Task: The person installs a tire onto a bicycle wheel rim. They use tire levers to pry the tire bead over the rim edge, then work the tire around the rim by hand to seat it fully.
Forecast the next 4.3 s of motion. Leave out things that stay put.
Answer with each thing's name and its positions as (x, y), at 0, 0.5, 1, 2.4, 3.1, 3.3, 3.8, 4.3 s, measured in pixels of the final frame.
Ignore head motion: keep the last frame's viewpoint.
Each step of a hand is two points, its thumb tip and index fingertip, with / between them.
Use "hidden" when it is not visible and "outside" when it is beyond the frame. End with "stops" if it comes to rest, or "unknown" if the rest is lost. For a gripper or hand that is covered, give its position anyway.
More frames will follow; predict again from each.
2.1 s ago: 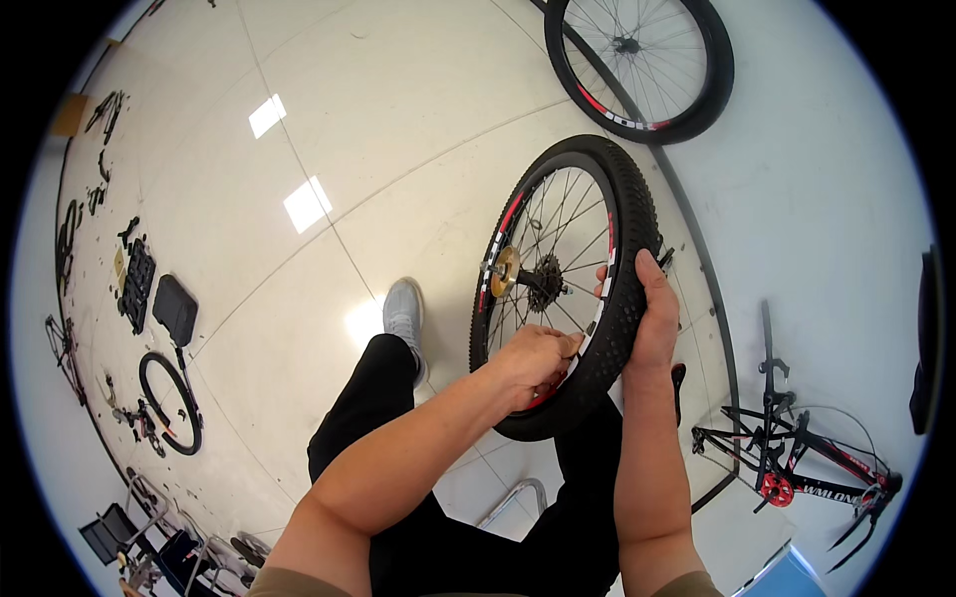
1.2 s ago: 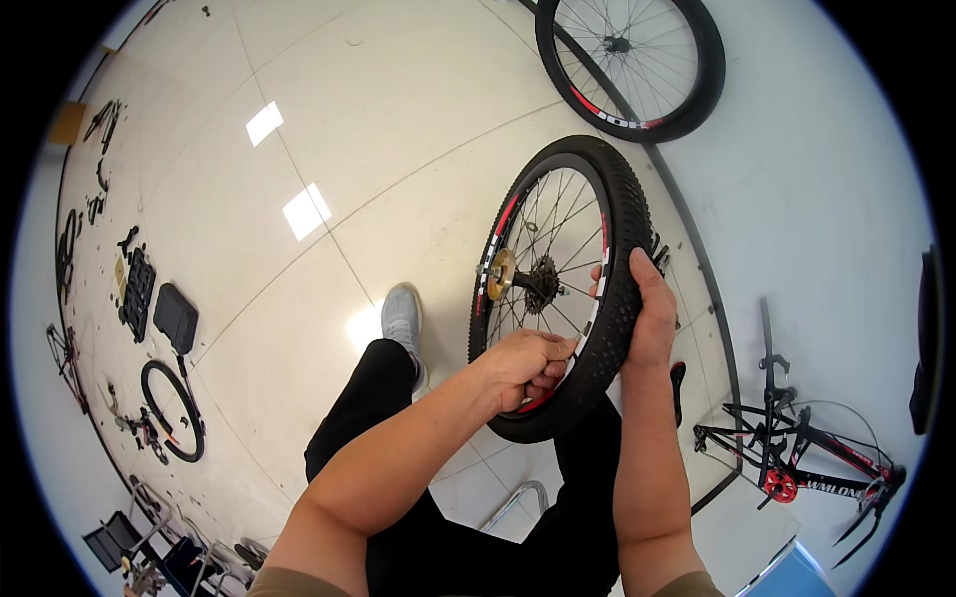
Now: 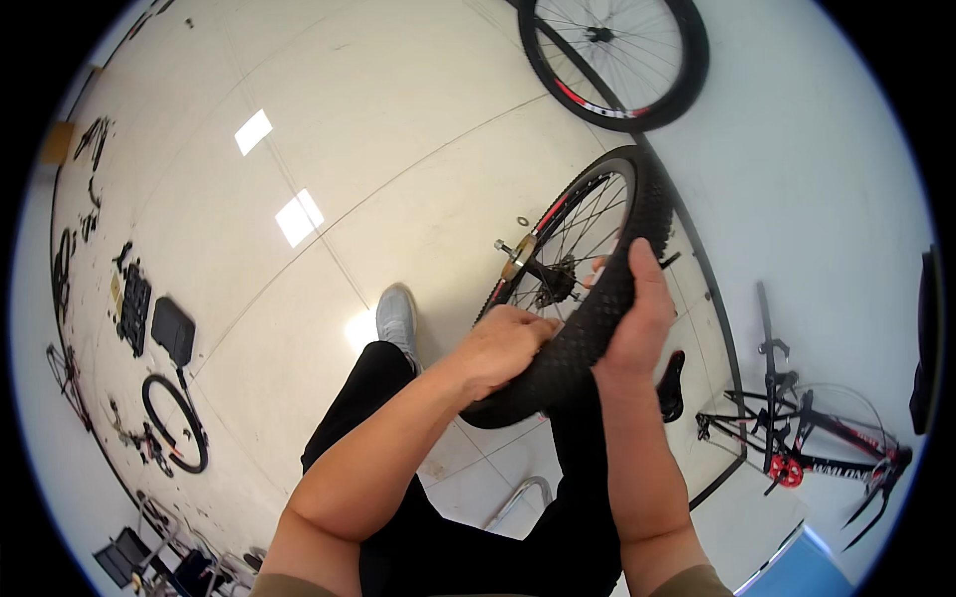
bicycle rear wheel with knobby black tire: (568, 284) (585, 247) (548, 252) (558, 256) (565, 261) (566, 260) (571, 261) (576, 264)
gray-handled metal prying tool: (669, 261) (576, 325) (491, 377) (466, 359) (466, 295) (468, 287) stops
left hand: (556, 320)/(561, 338) (516, 315)/(498, 255) (482, 289)/(476, 232) (516, 254)/(498, 241) (526, 272)/(493, 251) (530, 263)/(494, 248) (541, 243)/(498, 244) (549, 244)/(507, 246)
right hand: (640, 245)/(621, 250) (568, 249)/(567, 239) (502, 317)/(495, 321) (468, 312)/(454, 309) (468, 308)/(454, 281) (470, 308)/(457, 281) (470, 300)/(454, 277) (469, 313)/(464, 277)

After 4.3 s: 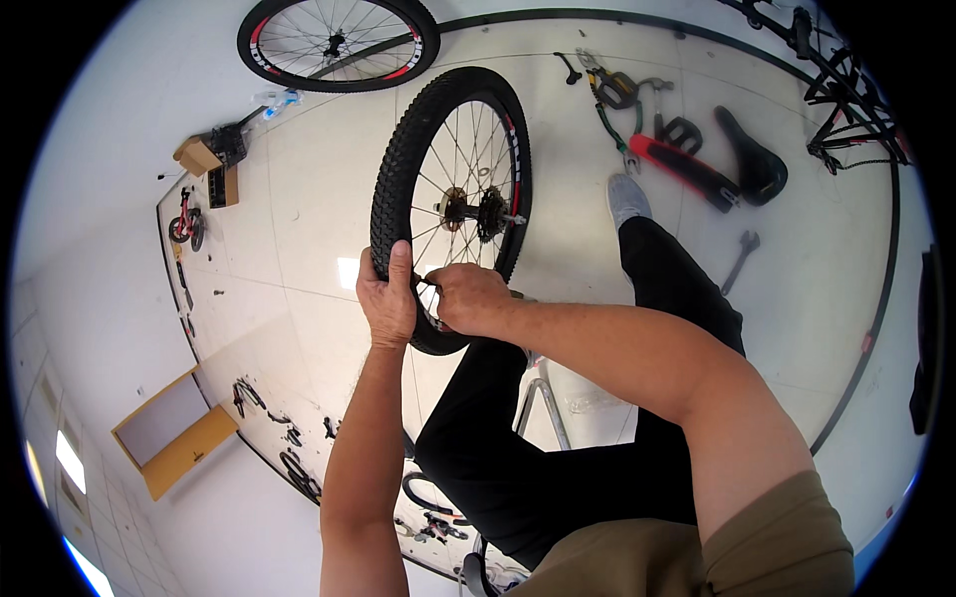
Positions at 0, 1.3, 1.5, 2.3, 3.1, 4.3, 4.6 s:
bicycle rear wheel with knobby black tire: (453, 209) (455, 207) (455, 207) (457, 205) (462, 202) (514, 220) (521, 187)
gray-handled metal prying tool: (433, 285) (458, 324) (456, 322) (463, 321) (475, 323) hidden hidden
left hand: (400, 240)/(401, 258) (406, 243)/(406, 259) (410, 238)/(409, 257) (417, 231)/(415, 253) (432, 231)/(426, 250) (372, 496)/(368, 487) outside/(305, 586)
right hand: (445, 303)/(431, 283) (421, 279)/(430, 296) (425, 278)/(427, 294) (428, 275)/(436, 291) (438, 274)/(443, 287) (548, 235)/(549, 205) (562, 201)/(559, 176)

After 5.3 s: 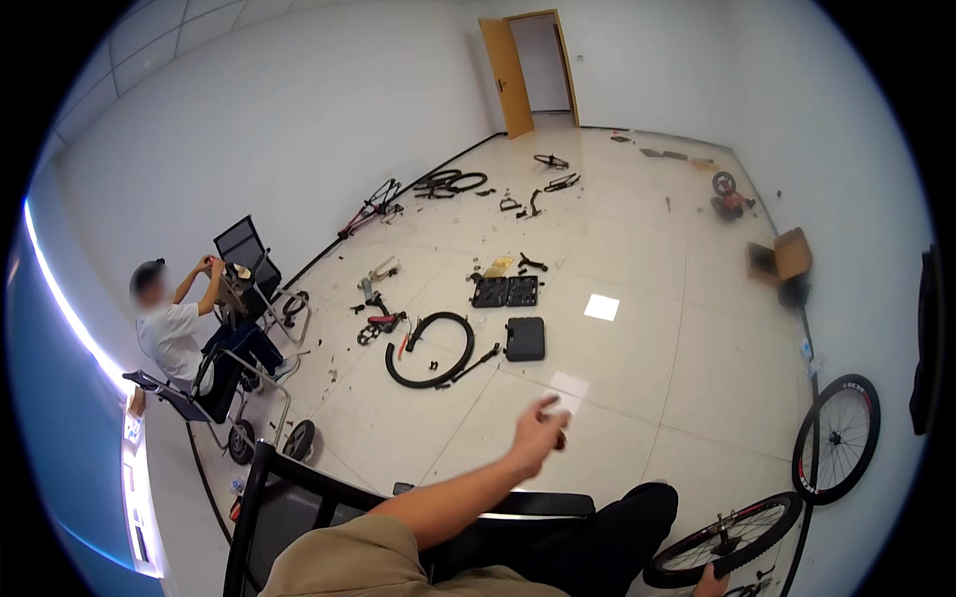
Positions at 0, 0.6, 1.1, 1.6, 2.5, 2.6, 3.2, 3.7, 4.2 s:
left hand: (568, 415)/(558, 399) (591, 453)/(593, 433) (607, 450)/(609, 430) (599, 459)/(600, 439) (602, 458)/(601, 446) stops

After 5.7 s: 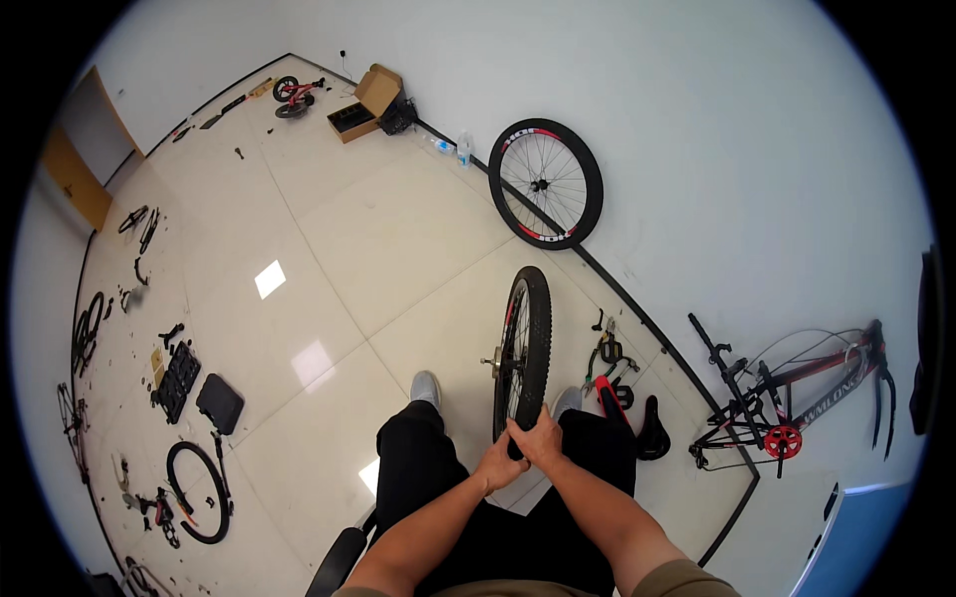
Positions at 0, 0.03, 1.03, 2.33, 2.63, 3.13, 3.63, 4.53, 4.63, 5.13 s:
bicycle rear wheel with knobby black tire: (523, 358) (522, 357) (504, 339) (487, 332) (486, 331) (486, 326) stops
left hand: (527, 462)/(516, 436) (526, 462)/(516, 436) (458, 393)/(447, 362) (470, 404)/(463, 380) (467, 403)/(460, 379) (464, 402)/(457, 379) (466, 406)/(461, 383) (456, 401)/(445, 372) stops
right hand: (508, 420)/(532, 409) (508, 421)/(532, 409) (545, 347)/(550, 326) (552, 312)/(550, 295) (551, 314)/(550, 295) (550, 308)/(551, 280) (551, 298)/(552, 278) (554, 292)/(557, 273) stops

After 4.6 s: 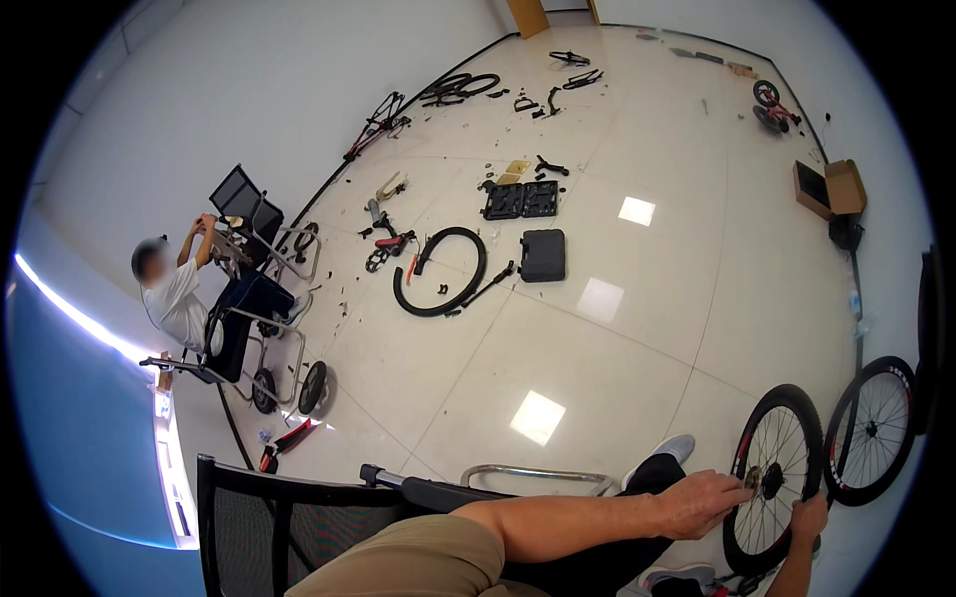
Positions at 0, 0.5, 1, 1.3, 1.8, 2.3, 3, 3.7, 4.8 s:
bicycle rear wheel with knobby black tire: (772, 479) (774, 477) (776, 476) (775, 476) (772, 474) (779, 467) (769, 466) (790, 496) (779, 494)
gray-handled metal prying tool: hidden hidden hidden hidden hidden hidden (797, 525) (790, 566) (762, 522)
left hand: (723, 512)/(747, 492) (724, 512)/(748, 492) (726, 511)/(747, 493) (725, 511)/(747, 492) (720, 512)/(746, 491) (728, 508)/(746, 495) (726, 461)/(747, 424) (790, 487)/(805, 466) (790, 468)/(799, 440)
right hand: (799, 507)/(813, 499) (803, 503)/(818, 496) (804, 500)/(817, 494) (805, 501)/(820, 489) (808, 496)/(824, 480) (806, 489)/(825, 488) (779, 494)/(784, 486) (792, 547)/(798, 545) (786, 524)/(785, 520)

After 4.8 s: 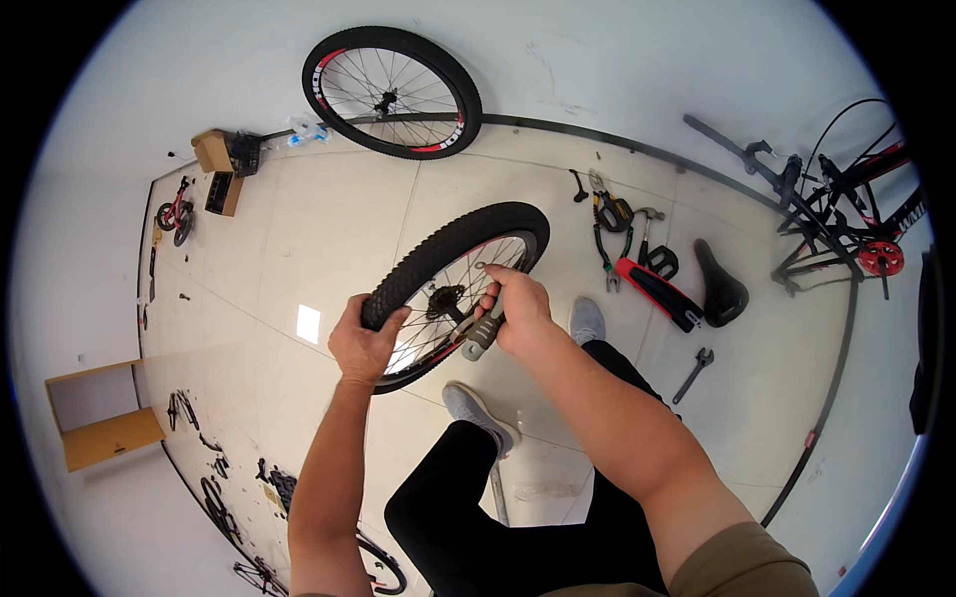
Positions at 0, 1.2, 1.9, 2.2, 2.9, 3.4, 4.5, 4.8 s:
bicycle rear wheel with knobby black tire: (451, 297) (434, 317) (437, 306) (448, 311) (408, 337) (422, 358) (404, 371) (399, 346)
gray-handled metal prying tool: (487, 325) (470, 334) (453, 338) (436, 368) (452, 277) (439, 369) (467, 450) (479, 441)
left hand: (406, 310)/(373, 303) (421, 339)/(399, 331) (402, 333)/(382, 310) (395, 356)/(369, 318) (395, 354)/(371, 339) (403, 377)/(388, 363) (341, 366)/(366, 362) (379, 362)/(390, 349)
right hand: (491, 268)/(487, 268) (466, 265)/(464, 279) (456, 265)/(455, 285) (420, 297)/(434, 311) (452, 296)/(443, 260) (460, 372)/(457, 348) (490, 452)/(489, 439) (501, 439)/(487, 432)

